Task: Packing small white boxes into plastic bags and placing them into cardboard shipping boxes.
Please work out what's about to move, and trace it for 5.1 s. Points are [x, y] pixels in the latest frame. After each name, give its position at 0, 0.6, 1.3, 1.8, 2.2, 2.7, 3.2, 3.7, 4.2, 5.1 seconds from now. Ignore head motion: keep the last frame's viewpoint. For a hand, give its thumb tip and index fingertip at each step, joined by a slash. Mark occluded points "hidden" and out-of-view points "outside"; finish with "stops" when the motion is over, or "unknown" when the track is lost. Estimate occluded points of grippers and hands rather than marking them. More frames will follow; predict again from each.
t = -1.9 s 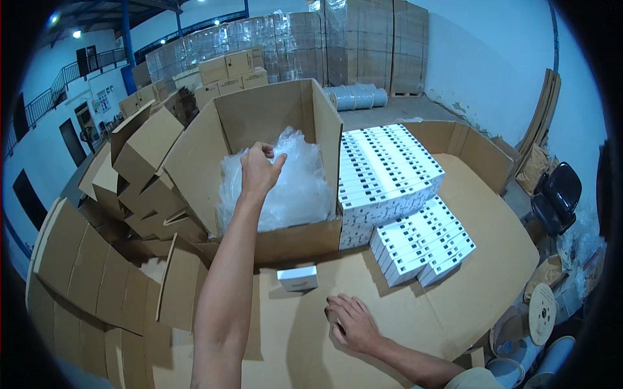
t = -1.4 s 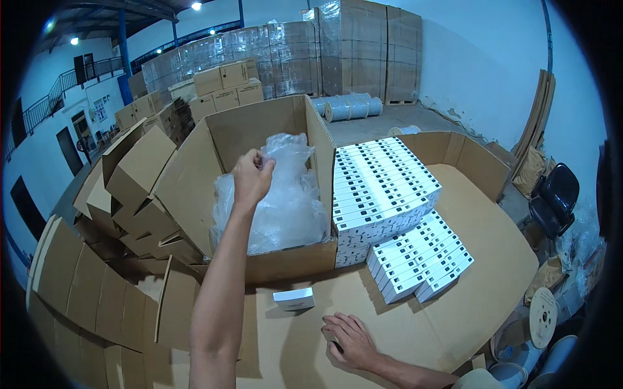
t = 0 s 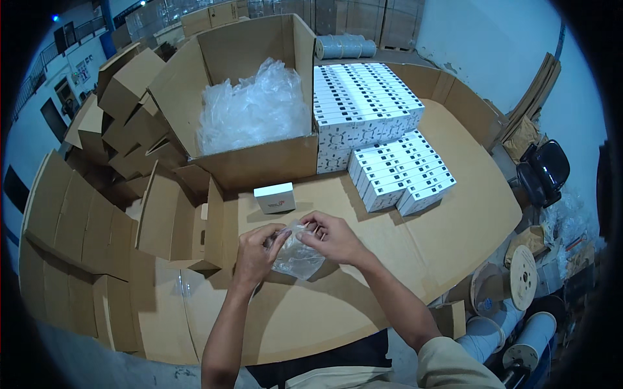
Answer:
clear plastic bag: [297, 253] [288, 240] [295, 242] [289, 246] [289, 251] [293, 252] [290, 245] stops
left hand: [286, 233]/[281, 232] [270, 228]/[278, 232] [273, 235]/[275, 241] [256, 232]/[264, 245] [263, 230]/[271, 236] [258, 230]/[267, 235] [270, 233]/[277, 244] [269, 234]/[275, 244] stops
right hand: [301, 233]/[301, 227] [314, 225]/[310, 232] [322, 214]/[313, 220] [319, 222]/[314, 233] [310, 226]/[306, 240] [311, 220]/[306, 225] [309, 220]/[307, 228] [307, 225]/[308, 211] [310, 224]/[313, 215] [306, 232]/[305, 224]

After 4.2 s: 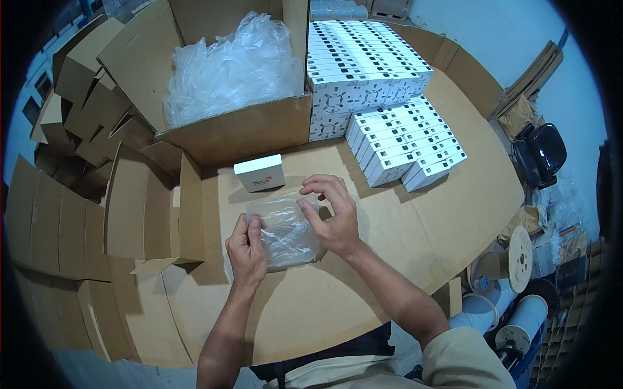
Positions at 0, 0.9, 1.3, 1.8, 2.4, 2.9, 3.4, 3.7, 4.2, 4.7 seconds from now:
small white box with red logo: [260, 173] [260, 173] [260, 173] [260, 173] [260, 173] [260, 173] [260, 171] [281, 170] [296, 145] [285, 150]
clear plastic bag: [285, 231] [280, 229] [277, 220] [277, 230] [273, 218] [272, 213] [264, 208] [262, 209] [269, 214] [269, 217]
left hand: [254, 216]/[261, 227] [253, 213]/[258, 227] [281, 224]/[266, 215] [284, 233]/[272, 216] [284, 234]/[274, 220] [280, 226]/[268, 220] [276, 225]/[263, 215] [272, 226]/[258, 216] [276, 231]/[263, 216] [277, 232]/[261, 215]
right hand: [303, 203]/[306, 193] [298, 213]/[297, 205] [285, 203]/[284, 195] [276, 215]/[275, 211] [282, 214]/[280, 206] [314, 156]/[305, 138] [272, 182]/[270, 155] [296, 175]/[291, 156] [315, 155]/[328, 145] [312, 160]/[324, 156]

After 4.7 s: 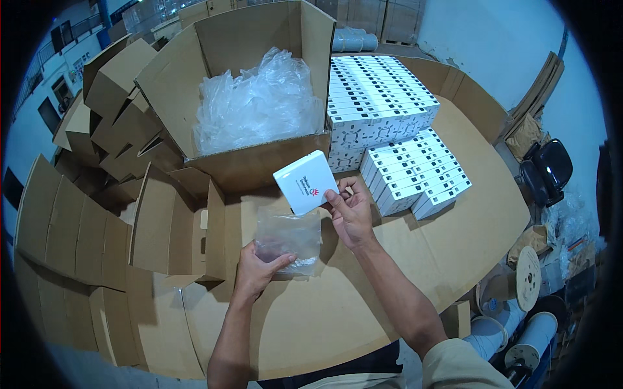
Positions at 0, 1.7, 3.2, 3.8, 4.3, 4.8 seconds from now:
small white box with red logo: [307, 183] [289, 231] [288, 234] [288, 225] stops
clear plastic bag: [288, 243] [291, 246] [288, 234] [284, 223] [283, 221] [286, 226]
left hand: [295, 257]/[280, 241] [284, 241]/[282, 239] [256, 218]/[260, 212] [245, 220]/[249, 217] [278, 227]/[272, 218] [276, 224]/[277, 215]
right hand: [329, 192]/[340, 188] [303, 213]/[308, 208] [311, 204]/[297, 200] [299, 218]/[295, 193] [297, 226]/[294, 203] [303, 218]/[297, 214]

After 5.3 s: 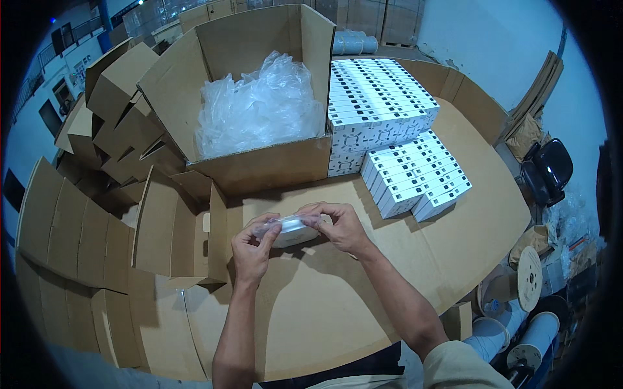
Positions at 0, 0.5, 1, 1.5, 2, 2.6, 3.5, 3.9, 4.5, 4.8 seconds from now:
small white box with red logo: [293, 230] [295, 230] [293, 231] [295, 230] [297, 228] [291, 229] [219, 188] [190, 178] [184, 187] [183, 185]
clear plastic bag: [290, 229] [291, 228] [290, 230] [290, 230] [296, 228] [289, 229] [216, 186] [188, 177] [182, 185] [182, 183]
left hand: [279, 228]/[278, 221] [274, 222]/[264, 222] [272, 222]/[260, 217] [273, 224]/[254, 216] [293, 236]/[294, 227] [292, 231]/[281, 216] [279, 319]/[261, 296] [261, 312]/[249, 297] unknown
right hand: [304, 221]/[301, 219] [311, 214]/[310, 205] [307, 234]/[299, 221] [305, 231]/[301, 218] [305, 230]/[300, 216] [307, 228]/[299, 212] [255, 189]/[252, 175] [221, 177]/[219, 164] [218, 178]/[205, 169] [219, 175]/[204, 167]

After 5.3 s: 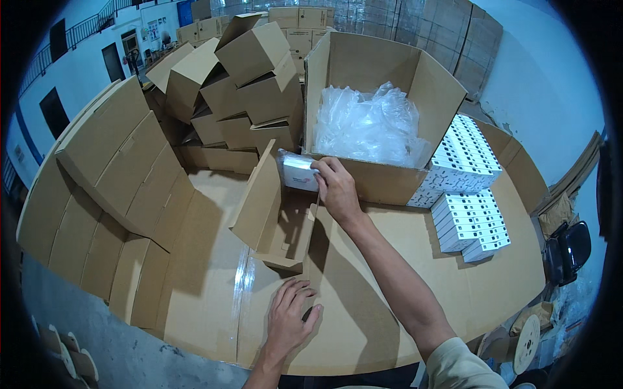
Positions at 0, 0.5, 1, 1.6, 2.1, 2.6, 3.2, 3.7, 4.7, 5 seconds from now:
small white box with red logo: [479, 253] [479, 253] [479, 253] [479, 253] [479, 253] [479, 259] [465, 269] [412, 242] [377, 211] [376, 213]
left hand: [318, 308]/[314, 294] [318, 308]/[313, 295] [314, 308]/[312, 294] [337, 278]/[342, 261] [349, 234]/[350, 220] [347, 234]/[347, 220] [360, 236]/[363, 228] [361, 238]/[364, 231] [353, 222]/[347, 198] [350, 224]/[348, 206]
right hand: [319, 176]/[314, 165] [327, 197]/[310, 175] [324, 210]/[310, 174] [406, 248]/[409, 216] [474, 266]/[484, 243] [477, 272]/[483, 258] [462, 277]/[467, 261] [410, 247]/[409, 231] [379, 228]/[385, 216] [382, 229]/[385, 217]

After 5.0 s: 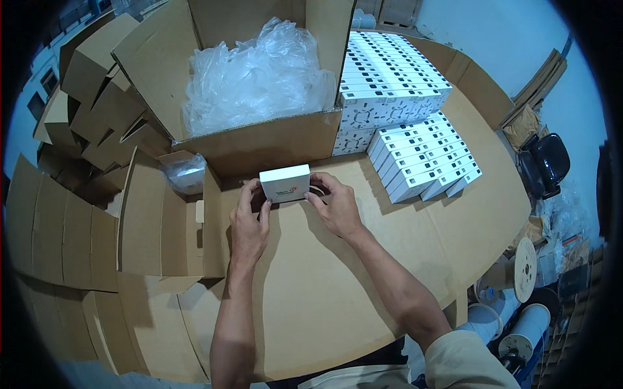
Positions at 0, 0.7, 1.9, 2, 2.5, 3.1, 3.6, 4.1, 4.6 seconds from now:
clear plastic bag: hidden hidden [225, 75] [223, 69] [185, 20] [306, 229] [302, 245] [300, 245] [307, 224]
left hand: [267, 201]/[259, 181] [262, 211]/[251, 180] [235, 64]/[227, 64] [232, 58]/[226, 58] [154, 16]/[156, 21] [276, 224]/[278, 225] [269, 221]/[277, 228] [256, 223]/[270, 230] [252, 224]/[265, 228]
right hand: [309, 194]/[309, 179] [317, 198]/[313, 174] [330, 233]/[323, 213] [329, 234]/[322, 214] [326, 229]/[319, 211] [330, 205]/[323, 214] [323, 218]/[322, 223] [330, 215]/[329, 194] [338, 219]/[337, 218]

